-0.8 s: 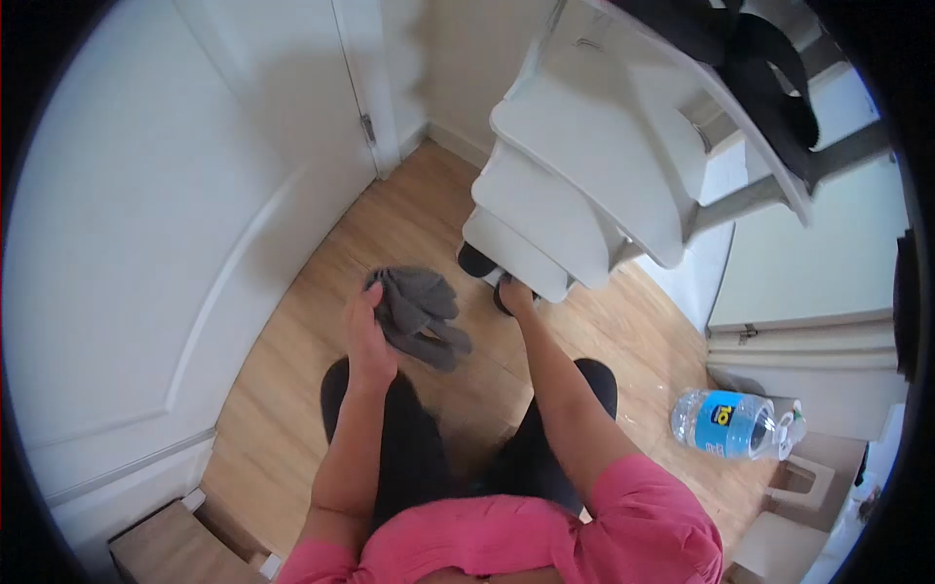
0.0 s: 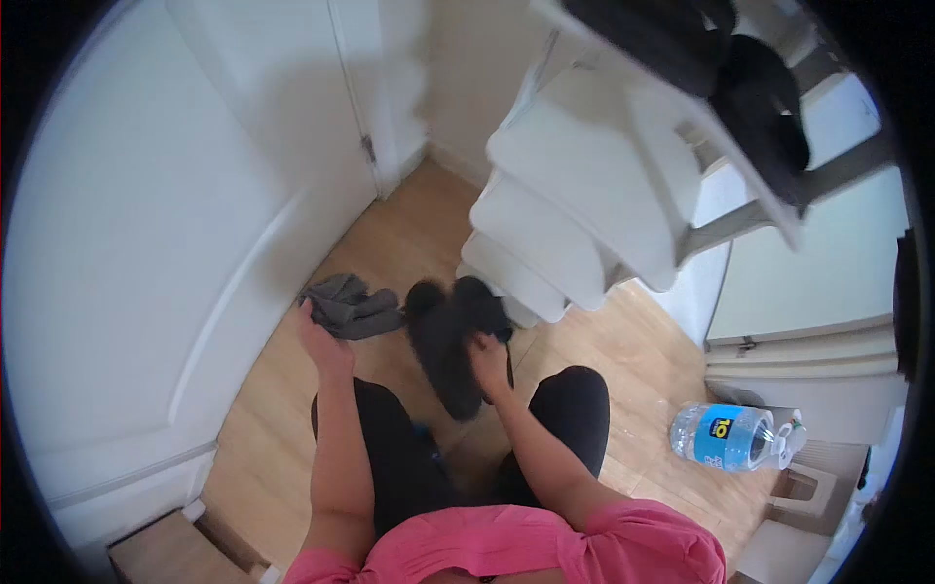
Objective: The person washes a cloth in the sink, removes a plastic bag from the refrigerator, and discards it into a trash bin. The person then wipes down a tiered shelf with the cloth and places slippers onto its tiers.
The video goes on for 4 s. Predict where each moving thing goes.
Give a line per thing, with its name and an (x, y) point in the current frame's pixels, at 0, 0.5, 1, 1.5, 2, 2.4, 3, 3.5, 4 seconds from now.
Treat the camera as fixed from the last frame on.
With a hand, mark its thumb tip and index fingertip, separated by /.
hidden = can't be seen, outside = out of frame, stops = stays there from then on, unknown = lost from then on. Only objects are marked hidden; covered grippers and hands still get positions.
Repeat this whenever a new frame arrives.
gray cloth: (351, 307) (390, 316) (464, 334) (515, 303) (514, 268) (461, 290) (471, 284) (498, 299) hidden
black slipper: (441, 350) (375, 320) (565, 156) (578, 132) (576, 126) (561, 134) stops
black slipper: (484, 320) (514, 449) (615, 242) (657, 214) (652, 182) (639, 198) stops
left hand: (307, 302)/(321, 288) (337, 288)/(360, 277) (512, 247)/(468, 162) (576, 218)/(552, 170) (549, 182)/(532, 153) (425, 271)/(428, 267) (494, 256)/(490, 243) (500, 284)/(499, 265) (519, 266)/(519, 253)
right hand: (472, 337)/(476, 335) (513, 410)/(436, 257) (679, 169)/(675, 129) (624, 308)/(630, 260) (631, 258)/(645, 219) (695, 203)/(714, 188) (697, 211)/(710, 195) (698, 211)/(710, 198) (707, 220)/(723, 210)

